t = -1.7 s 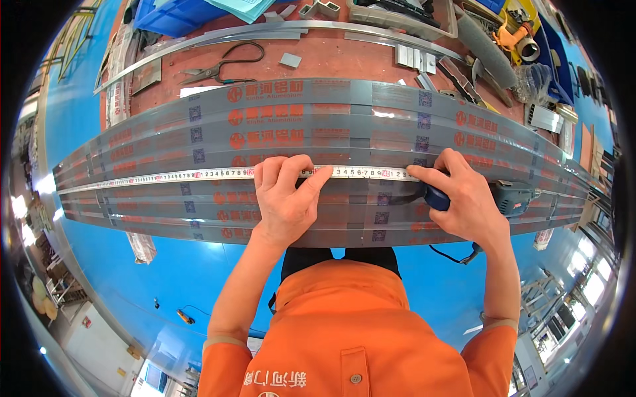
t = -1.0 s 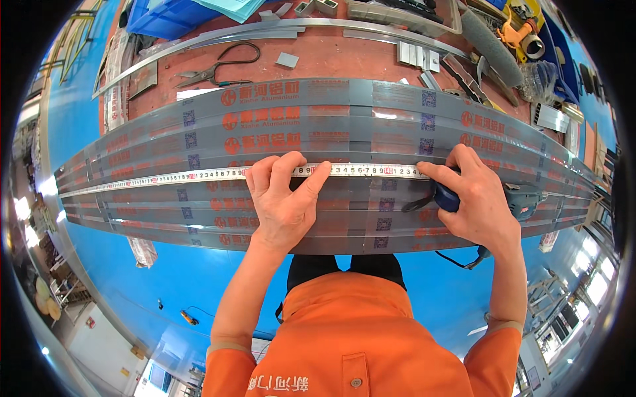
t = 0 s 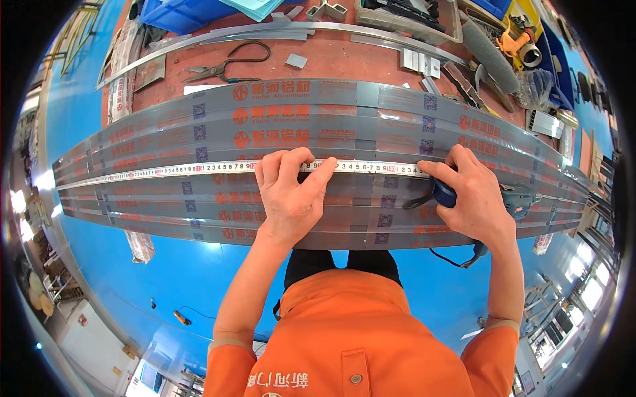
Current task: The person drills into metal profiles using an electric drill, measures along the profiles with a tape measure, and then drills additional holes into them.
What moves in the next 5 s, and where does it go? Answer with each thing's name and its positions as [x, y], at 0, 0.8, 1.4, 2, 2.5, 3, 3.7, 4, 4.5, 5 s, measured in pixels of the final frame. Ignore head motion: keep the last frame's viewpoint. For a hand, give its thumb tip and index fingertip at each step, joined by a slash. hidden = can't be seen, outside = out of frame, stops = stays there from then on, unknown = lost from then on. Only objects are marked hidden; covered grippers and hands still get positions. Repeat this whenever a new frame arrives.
dark blue tape measure: [444, 194] [445, 200] [426, 246] [434, 257] [426, 263] [427, 253] [434, 239] [429, 237] [427, 227] [430, 220]
left hand: [318, 173]/[330, 162] [287, 192]/[293, 184] [150, 220]/[152, 213] [178, 218]/[178, 216] [180, 230]/[179, 227] [174, 216]/[176, 215] [179, 192]/[181, 195] [174, 194]/[176, 196] [180, 195]/[183, 198] [305, 199]/[306, 192]
right hand: [446, 201]/[428, 168] [450, 206]/[431, 176] [429, 250]/[412, 226] [435, 253]/[420, 230] [428, 267]/[411, 245] [427, 257]/[412, 235] [439, 242]/[420, 212] [433, 238]/[416, 211] [431, 230]/[417, 203] [432, 221]/[417, 192]

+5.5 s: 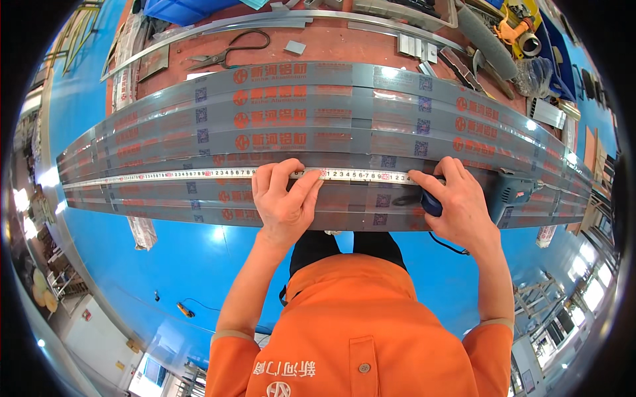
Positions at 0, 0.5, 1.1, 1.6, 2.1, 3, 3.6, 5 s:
dark blue tape measure: [431, 202] [431, 203] [431, 202] [430, 200] [430, 199] [256, 263] [257, 261] [338, 261]
teal electric drill: [511, 191] [511, 191] [511, 191] [511, 191] [511, 191] [511, 191] [509, 181] [405, 260]
left hand: [315, 181]/[318, 174] [315, 181]/[317, 175] [315, 178]/[318, 172] [315, 178]/[319, 172] [315, 176]/[319, 171] [227, 239]/[237, 231] [222, 233]/[232, 228] [382, 227]/[414, 232]
right hand: [430, 206]/[417, 175] [430, 205]/[418, 174] [430, 204]/[418, 173] [431, 202]/[418, 172] [430, 203]/[419, 171] [337, 268]/[324, 241] [490, 177]/[527, 189] [406, 322]/[427, 249]

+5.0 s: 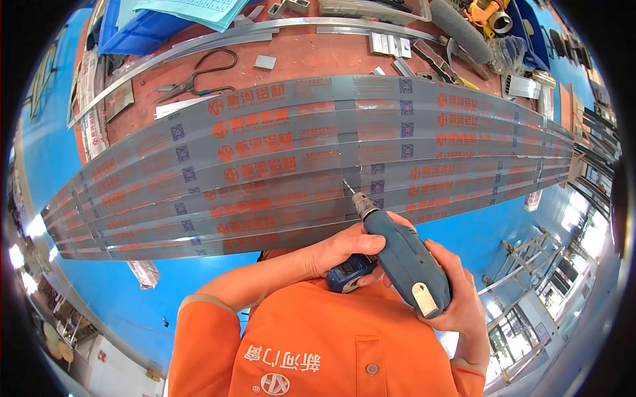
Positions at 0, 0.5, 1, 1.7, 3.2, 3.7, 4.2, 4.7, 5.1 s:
dark blue tape measure: [348, 273] [348, 273] [348, 273] [352, 275] [359, 259] stops
teal electric drill: [407, 260] [407, 261] [406, 262] [403, 259] [418, 243] [416, 236] stops
left hand: [384, 238]/[411, 232] [380, 240]/[409, 232] [377, 239]/[408, 232] [363, 231]/[406, 212] [379, 224]/[429, 208] [378, 215]/[428, 202] [384, 215]/[431, 201] unknown
right hand: [416, 312]/[426, 246] [414, 311]/[424, 248] [413, 309]/[423, 247] [421, 300]/[419, 230] [436, 297]/[440, 217] [438, 291]/[437, 210] stops

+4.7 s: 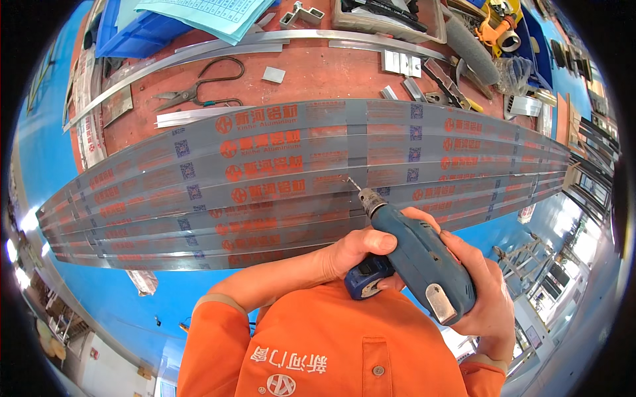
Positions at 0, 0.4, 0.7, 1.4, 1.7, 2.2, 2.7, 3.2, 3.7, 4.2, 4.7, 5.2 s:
dark blue tape measure: [367, 279] [366, 279] [366, 280] [365, 283] [369, 287] [369, 283] [368, 283] [370, 283] [369, 283] [374, 284] [369, 287] [382, 291]
teal electric drill: [421, 261] [421, 261] [420, 263] [415, 264] [425, 266] [423, 261] [421, 262] [424, 261] [422, 261] [422, 253] [408, 262] [434, 258]
right hand: [437, 304]/[441, 241] [436, 307]/[440, 243] [435, 306]/[440, 241] [436, 305]/[433, 238] [440, 306]/[439, 236] [440, 305]/[438, 234] [439, 304]/[437, 233] [440, 304]/[437, 234] [439, 303]/[437, 233] [450, 293]/[429, 222] [451, 295]/[426, 233] [444, 290]/[457, 237]

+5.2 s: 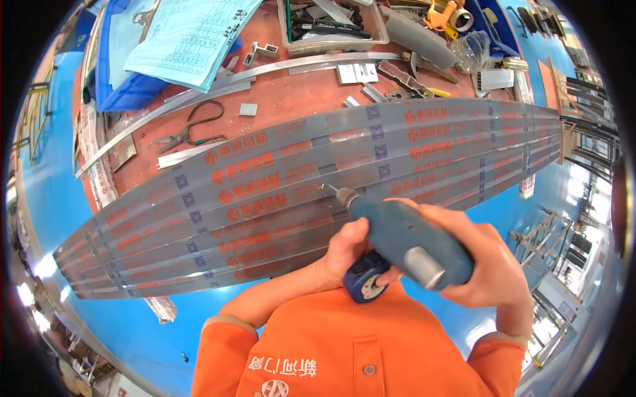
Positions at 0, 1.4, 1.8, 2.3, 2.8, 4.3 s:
dark blue tape measure: [367, 279] [259, 339] [243, 320] [238, 323] [241, 306] [372, 175]
teal electric drill: [409, 239] [212, 217] [188, 221] [175, 202] [181, 214] [181, 214]
left hand: [357, 225]/[401, 206] [250, 331]/[247, 310] [225, 311]/[224, 288] [220, 317]/[218, 292] [230, 300]/[213, 260] [408, 154]/[396, 159]
right hand: [430, 270]/[421, 212] [216, 210]/[196, 203] [187, 217]/[181, 203] [167, 205]/[179, 193] [228, 230]/[236, 205] [519, 122]/[515, 122]

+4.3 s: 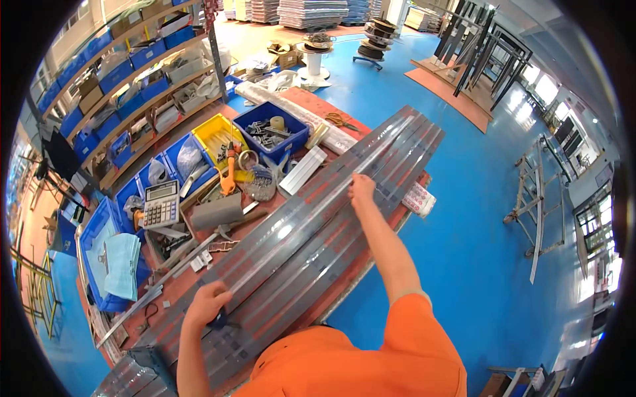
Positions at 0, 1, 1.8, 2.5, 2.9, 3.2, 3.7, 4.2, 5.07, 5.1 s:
dark blue tape measure: [218, 317] [204, 333] [202, 327] [200, 325] [207, 365] [235, 394] [222, 385] [216, 389] [236, 371] [237, 371]
left hand: [226, 295]/[226, 301] [194, 309]/[189, 316] [184, 312]/[179, 314] [183, 311]/[179, 313] [191, 337]/[191, 338] [225, 372]/[224, 372] [227, 371]/[225, 371] [224, 376]/[223, 376] [233, 367]/[229, 371] [233, 366]/[229, 370]
right hand: [352, 175]/[349, 179] [367, 153]/[370, 156] [348, 177]/[352, 172] [348, 175]/[351, 172] [328, 180]/[322, 187] [379, 192]/[373, 196] [375, 218]/[375, 220] [375, 232]/[374, 237] [370, 228]/[374, 229] [370, 228]/[375, 228]

